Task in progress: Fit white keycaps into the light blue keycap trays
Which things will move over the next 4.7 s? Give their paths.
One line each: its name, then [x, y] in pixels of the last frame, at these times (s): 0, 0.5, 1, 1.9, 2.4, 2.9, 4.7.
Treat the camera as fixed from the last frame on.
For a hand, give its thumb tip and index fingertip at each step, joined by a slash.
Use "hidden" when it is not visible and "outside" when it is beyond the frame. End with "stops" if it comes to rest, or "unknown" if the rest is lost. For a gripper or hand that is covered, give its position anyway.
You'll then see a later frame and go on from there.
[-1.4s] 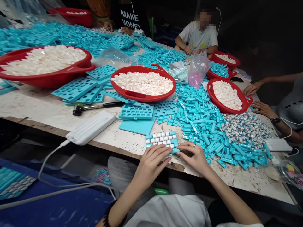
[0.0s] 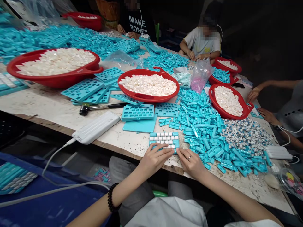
light blue tray filled with white and blue keycaps: [164, 143] [164, 143] [167, 146] [160, 172] [162, 172] [159, 160] outside
left hand: [169, 154]/[176, 152] [168, 155]/[173, 145] [164, 156]/[166, 134] [158, 183]/[159, 169] [157, 179]/[165, 168] [156, 151]/[156, 133] outside
right hand: [181, 156]/[173, 149] [182, 156]/[176, 146] [184, 153]/[184, 143] [169, 176]/[168, 168] [172, 174]/[169, 166] [171, 164]/[171, 154] unknown

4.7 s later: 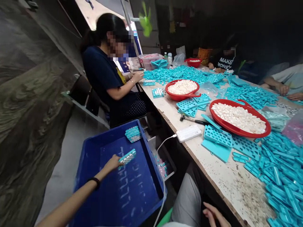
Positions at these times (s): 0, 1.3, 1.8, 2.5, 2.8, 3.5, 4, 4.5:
empty light blue keycap tray: [218, 136] [218, 136] [217, 133] [235, 190] outside outside outside outside

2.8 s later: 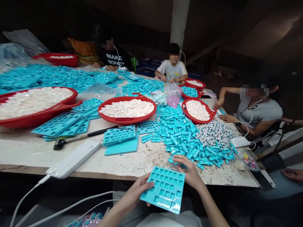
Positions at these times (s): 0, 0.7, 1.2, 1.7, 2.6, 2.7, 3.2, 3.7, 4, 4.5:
empty light blue keycap tray: [164, 189] [167, 196] [176, 171] stops
small light blue keycap: hidden hidden hidden [212, 127] [166, 159] [164, 159] [164, 159] [166, 154] [167, 153] [166, 158]
left hand: [158, 182]/[162, 176] [159, 189]/[158, 171] [172, 168]/[169, 156] [169, 168]/[169, 158] [157, 161]/[159, 158] [159, 161]/[162, 159] [162, 161]/[164, 158] [165, 156]/[170, 154] [165, 154]/[169, 151] [165, 160]/[167, 157]
right hand: [177, 165]/[173, 161] [170, 164]/[167, 150] [164, 145]/[161, 135] [211, 127]/[210, 126] [171, 161]/[165, 162] [170, 161]/[164, 161] [167, 162]/[162, 160] [169, 159]/[165, 157] [171, 154]/[167, 153] [167, 161]/[166, 157]

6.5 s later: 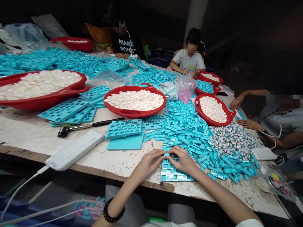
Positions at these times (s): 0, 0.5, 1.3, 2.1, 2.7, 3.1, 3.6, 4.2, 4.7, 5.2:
left hand: [165, 157]/[170, 153] [165, 157]/[170, 153] [167, 157]/[170, 153] [167, 157]/[170, 153] [166, 157]/[170, 152] [166, 157]/[170, 152] [159, 146]/[160, 141] [143, 108]/[143, 108] [144, 109]/[143, 109] [140, 111]/[140, 110]
right hand: [167, 157]/[166, 155] [168, 158]/[167, 156] [168, 158]/[167, 156] [219, 135]/[220, 134] [215, 135]/[211, 132] [210, 131]/[208, 129] [175, 157]/[169, 151] [172, 157]/[169, 156] [173, 158]/[171, 156] [170, 161]/[170, 158]

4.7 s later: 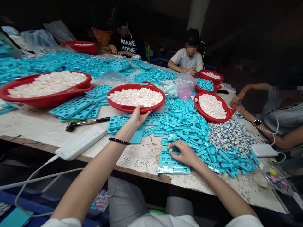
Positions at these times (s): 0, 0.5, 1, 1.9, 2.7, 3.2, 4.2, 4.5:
red basket of white keycaps: [136, 98] [140, 99] [155, 104] [152, 106] [144, 102] [141, 101] [144, 107] [146, 103]
left hand: [143, 106]/[143, 106] [140, 108]/[139, 107] [146, 115]/[146, 114] [142, 114]/[137, 111] [144, 110]/[137, 107] [143, 114]/[136, 113] [144, 119]/[145, 119] [144, 114]/[144, 112]

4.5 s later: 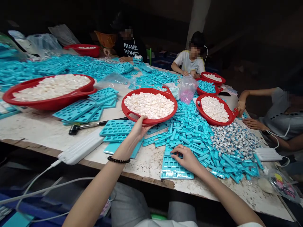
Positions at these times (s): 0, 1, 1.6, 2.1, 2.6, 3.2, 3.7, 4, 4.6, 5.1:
red basket of white keycaps: [149, 106] [143, 102] stops
handful of white keycaps: hidden hidden hidden [152, 104] [147, 97] [159, 137] [159, 136] [159, 138] [163, 132] [163, 130]
left hand: [147, 118]/[147, 115] [145, 113]/[146, 111] [146, 105]/[147, 102] [158, 107]/[155, 100] [153, 96]/[151, 96] [162, 141]/[162, 138] [166, 141]/[165, 129] [156, 139]/[157, 134] [164, 131]/[165, 132] [164, 129]/[165, 130]

